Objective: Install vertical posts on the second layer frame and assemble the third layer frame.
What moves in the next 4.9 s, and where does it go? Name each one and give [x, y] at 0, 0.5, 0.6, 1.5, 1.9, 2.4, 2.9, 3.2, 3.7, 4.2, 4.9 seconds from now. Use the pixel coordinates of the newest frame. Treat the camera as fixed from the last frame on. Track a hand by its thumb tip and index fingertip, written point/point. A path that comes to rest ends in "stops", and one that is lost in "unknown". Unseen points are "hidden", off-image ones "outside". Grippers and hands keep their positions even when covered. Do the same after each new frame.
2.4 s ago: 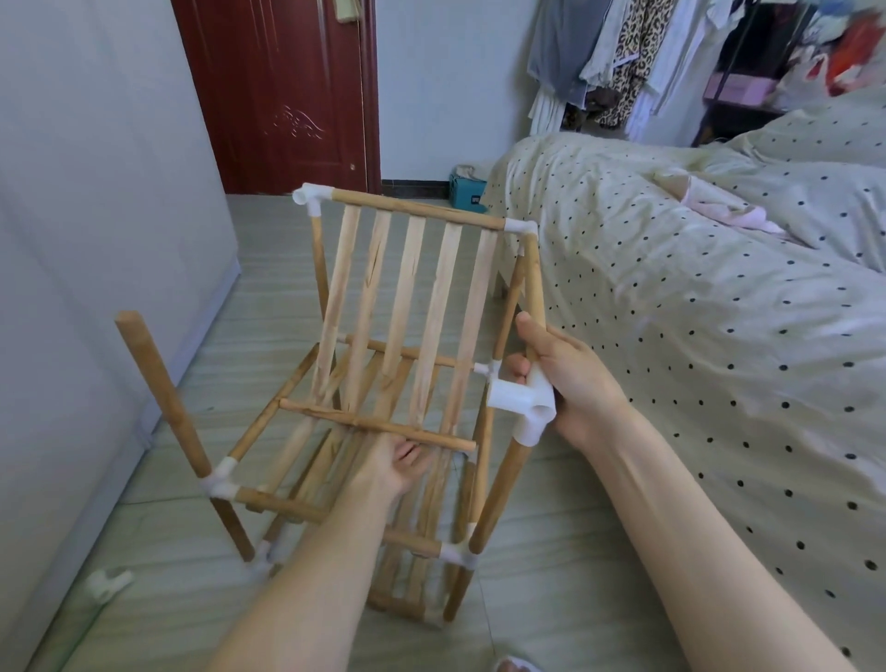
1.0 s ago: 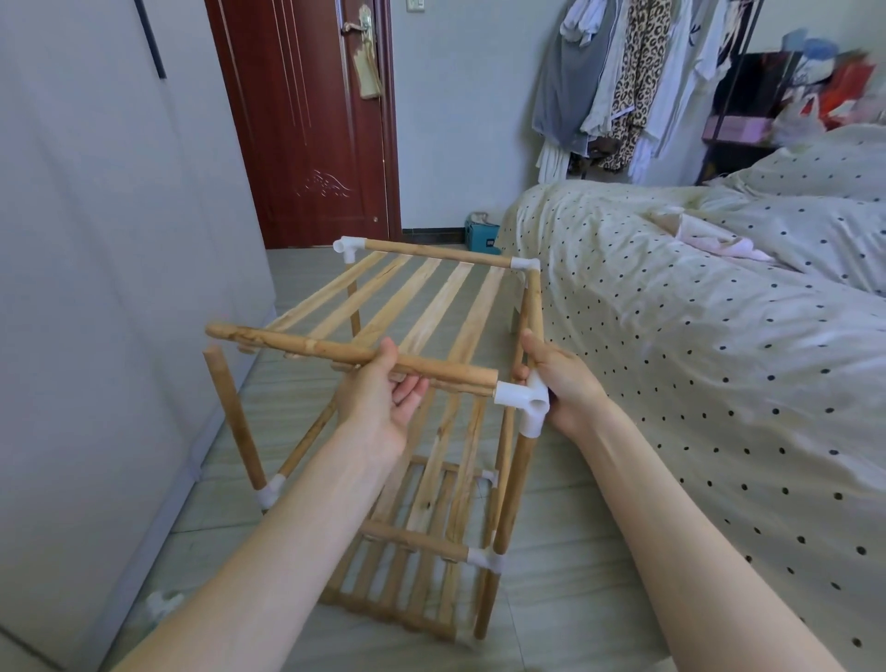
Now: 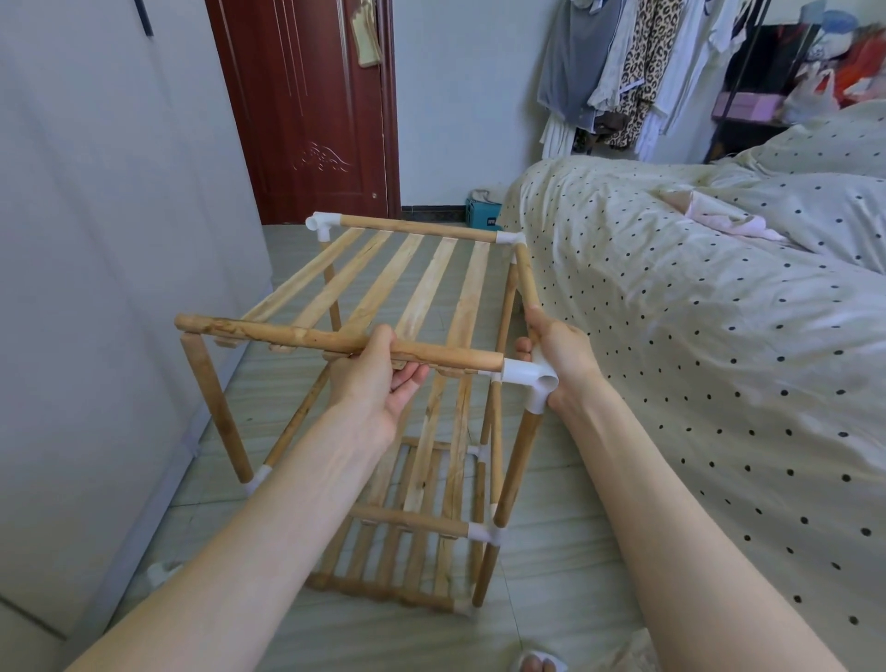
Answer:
wooden rack frame with white joints: [408, 443] [399, 434] [402, 433] [415, 456] [417, 454] [417, 446] [414, 455] [408, 463] [402, 460] [409, 458] [402, 464]
slatted wooden shelf panel: [381, 287] [378, 287] [379, 286] [386, 289] [386, 288] [377, 292] [369, 293] [364, 295] [360, 293] [361, 294] [348, 296]
left hand: [402, 335]/[402, 342] [387, 328]/[390, 375] [437, 333]/[420, 350] [532, 370]/[514, 351] [531, 364]/[517, 333] [528, 359]/[514, 338] [527, 368]/[496, 337] [524, 363]/[488, 356] [510, 357]/[481, 353] [512, 354]/[482, 361] [498, 352]/[471, 367]
right hand: [525, 307]/[522, 319] [524, 307]/[522, 323] [524, 307]/[522, 323] [523, 313]/[526, 329] [535, 317]/[525, 350] [526, 336]/[517, 361] [541, 325]/[512, 374] [521, 339]/[503, 391] [520, 361]/[494, 397] [523, 358]/[501, 387] [516, 356]/[486, 382]

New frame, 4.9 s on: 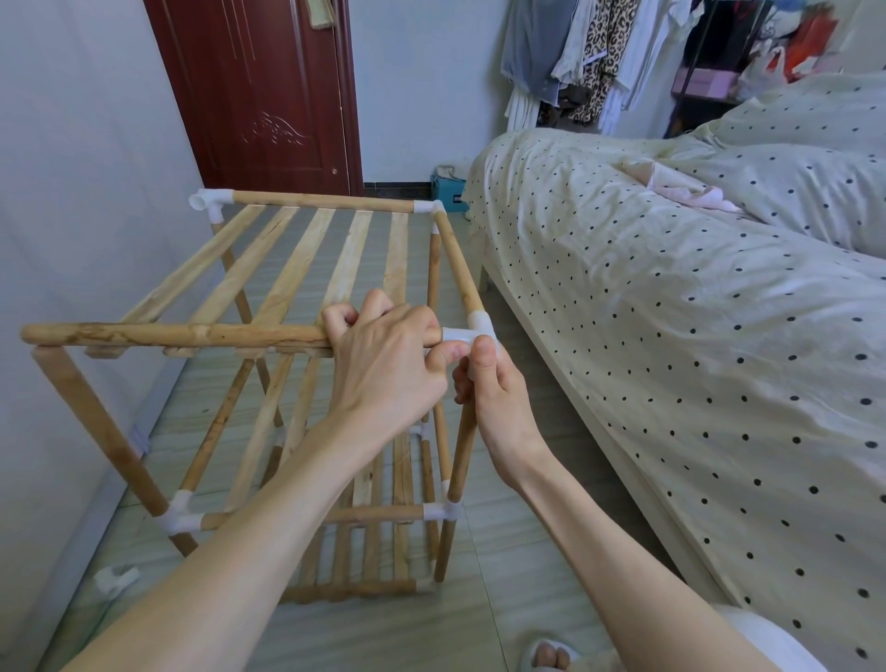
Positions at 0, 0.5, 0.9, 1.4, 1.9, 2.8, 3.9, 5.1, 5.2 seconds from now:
wooden rack frame with white joints: [360, 450] [354, 454] [345, 457] [341, 455] [340, 457] [366, 444] [358, 459] [326, 483] [326, 483]
slatted wooden shelf panel: [291, 270] [285, 272] [280, 273] [275, 269] [290, 275] [305, 266] [287, 275] [252, 286] [253, 287]
left hand: [459, 329]/[431, 345] [458, 332]/[428, 348] [462, 346]/[423, 350] [472, 359]/[415, 357] [459, 356]/[407, 366] [495, 345]/[459, 322] [465, 329]/[434, 335] [444, 350]/[403, 360] [442, 349]/[405, 358]
right hand: [478, 332]/[448, 361] [475, 334]/[448, 362] [473, 295]/[443, 369] [439, 264]/[435, 285] [438, 277]/[442, 288] [471, 293]/[458, 310] [451, 301]/[441, 307] [421, 327]/[439, 329] [421, 324]/[437, 328]

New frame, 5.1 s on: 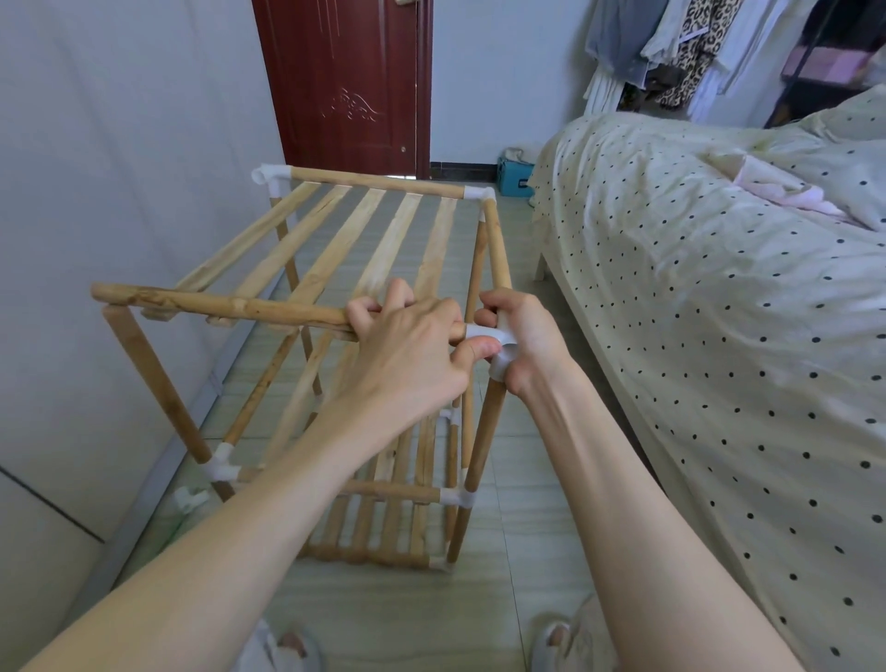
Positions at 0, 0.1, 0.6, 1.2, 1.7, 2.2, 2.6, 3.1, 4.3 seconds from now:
wooden rack frame with white joints: [377, 436] [377, 437] [380, 439] [381, 439] [363, 413] [367, 419] [360, 412] [371, 415] [364, 402]
slatted wooden shelf panel: [332, 252] [332, 253] [326, 251] [327, 246] [332, 247] [335, 254] [343, 247] [359, 251] [361, 250]
left hand: [497, 328]/[458, 333] [496, 327]/[459, 332] [486, 318]/[454, 337] [487, 321]/[466, 286] [401, 325]/[387, 320] [413, 324]/[396, 329] [418, 324]/[407, 310] [396, 320]/[392, 308] [359, 323]/[354, 311]
right hand: [477, 305]/[494, 309] [477, 303]/[492, 308] [474, 304]/[487, 305] [470, 301]/[482, 299] [474, 261]/[468, 281] [470, 282]/[468, 286] [487, 261]/[477, 280] [519, 272]/[511, 293] [503, 271]/[495, 279]

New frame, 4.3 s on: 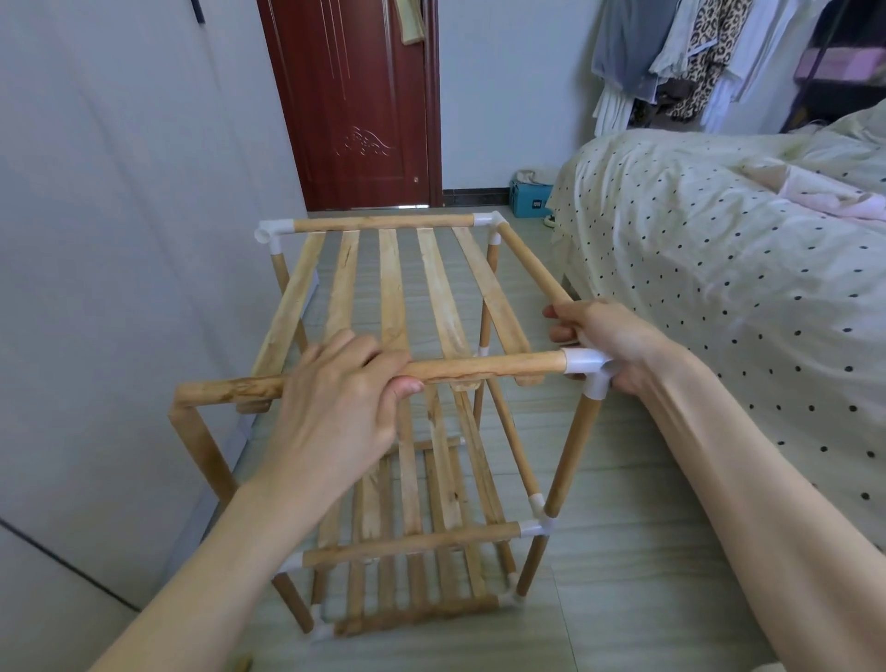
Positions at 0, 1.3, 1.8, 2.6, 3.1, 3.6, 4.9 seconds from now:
wooden rack frame with white joints: [413, 464] [438, 421] [432, 394] [413, 386] [434, 403] [459, 432] [476, 423]
slatted wooden shelf panel: [392, 291] [446, 248] [446, 248] [446, 248] [446, 248] [471, 270] [513, 261]
wooden rod: [242, 664] [242, 664] [242, 664] outside [198, 533] [192, 522] [284, 414]
left hand: [405, 380]/[398, 367] [371, 426]/[367, 434] [323, 437]/[326, 427] outside/[239, 668] [270, 472]/[278, 444] [316, 413]/[324, 383] [323, 346]/[312, 299]
right hand: [551, 310]/[541, 318] [432, 474]/[429, 429] [383, 475]/[385, 448] [376, 455]/[377, 432] [412, 496]/[390, 473] [467, 497]/[480, 521] [593, 350]/[608, 401]

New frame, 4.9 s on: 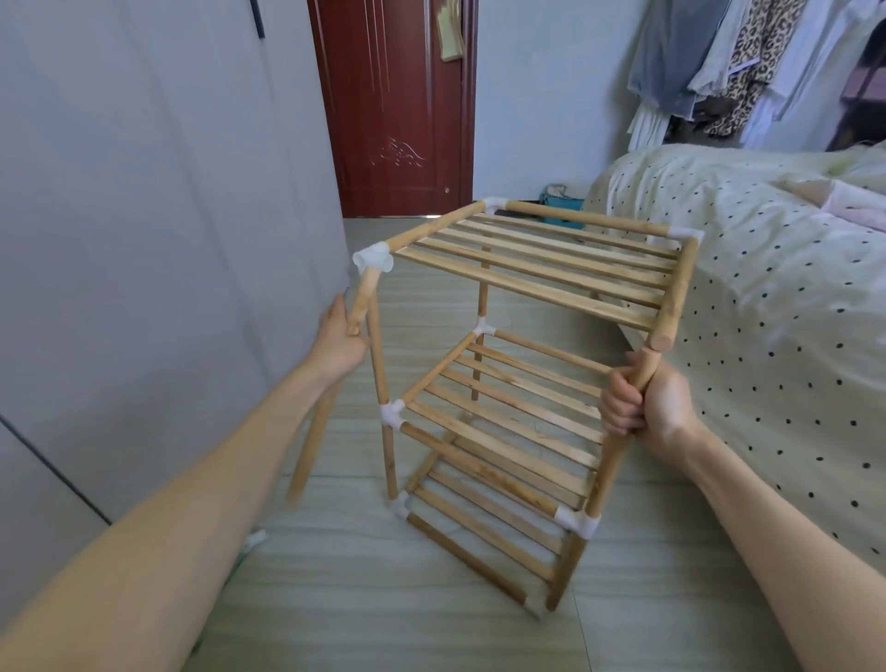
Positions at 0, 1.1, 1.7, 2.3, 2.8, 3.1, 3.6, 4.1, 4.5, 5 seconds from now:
wooden rack frame with white joints: [505, 416] [476, 419] [485, 435] [485, 435] [467, 423] [463, 416] [467, 425] [469, 425] [454, 426] [478, 418]
slatted wooden shelf panel: [547, 263] [481, 263] stops
wooden rod: [330, 388] [276, 456] [387, 477] [505, 411] [527, 387] [520, 348] [490, 331] [502, 331] [514, 321] [483, 303]
left hand: [361, 335]/[352, 291] [326, 397]/[316, 386] [464, 417]/[460, 404] [383, 384]/[379, 390] [308, 311]/[325, 309] [307, 309]/[332, 297] [293, 309]/[320, 307] [300, 303]/[337, 320] [326, 321]/[351, 328] [222, 608]/[224, 580]
right hand: [625, 350]/[639, 398] [671, 375]/[655, 385] [524, 375]/[521, 399] [484, 392]/[491, 355] [451, 358]/[454, 345] [433, 345]/[446, 333] [390, 339]/[417, 343] [399, 329]/[422, 325] [426, 362]/[428, 306] [347, 518]/[371, 459]

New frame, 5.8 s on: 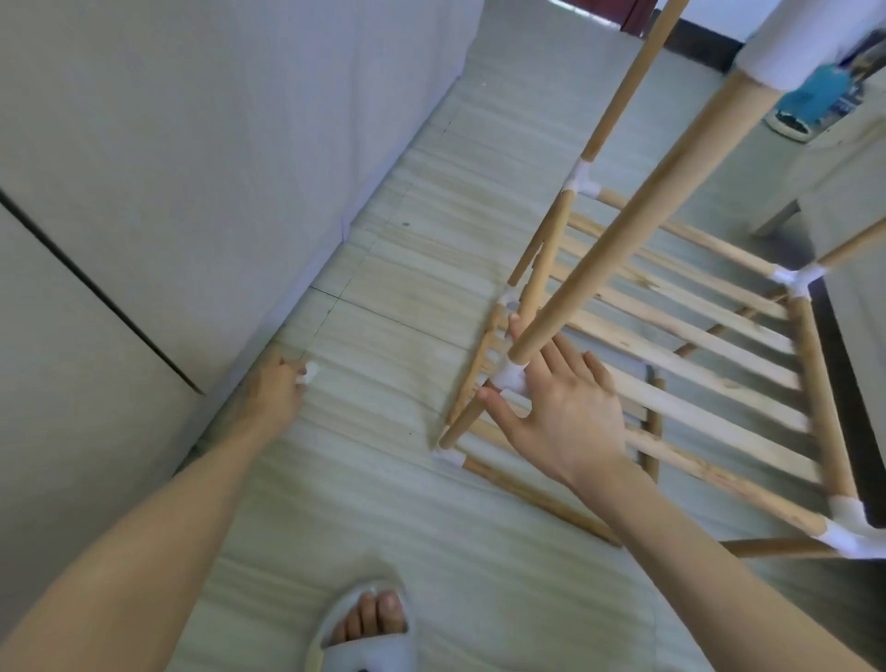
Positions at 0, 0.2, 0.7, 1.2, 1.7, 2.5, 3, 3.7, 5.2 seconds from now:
wooden rack frame with white joints: [671, 339] [671, 339] [671, 339] [671, 339] [671, 339] [671, 339] [671, 339] [671, 339] [632, 329]
white plastic corner connector: [306, 373] [366, 379] [765, 308] outside outside outside outside outside outside
left hand: [297, 381]/[296, 366] [349, 382]/[350, 370] [796, 275]/[880, 271] unknown
right hand: [482, 383]/[513, 319] [485, 383]/[513, 314] outside unknown

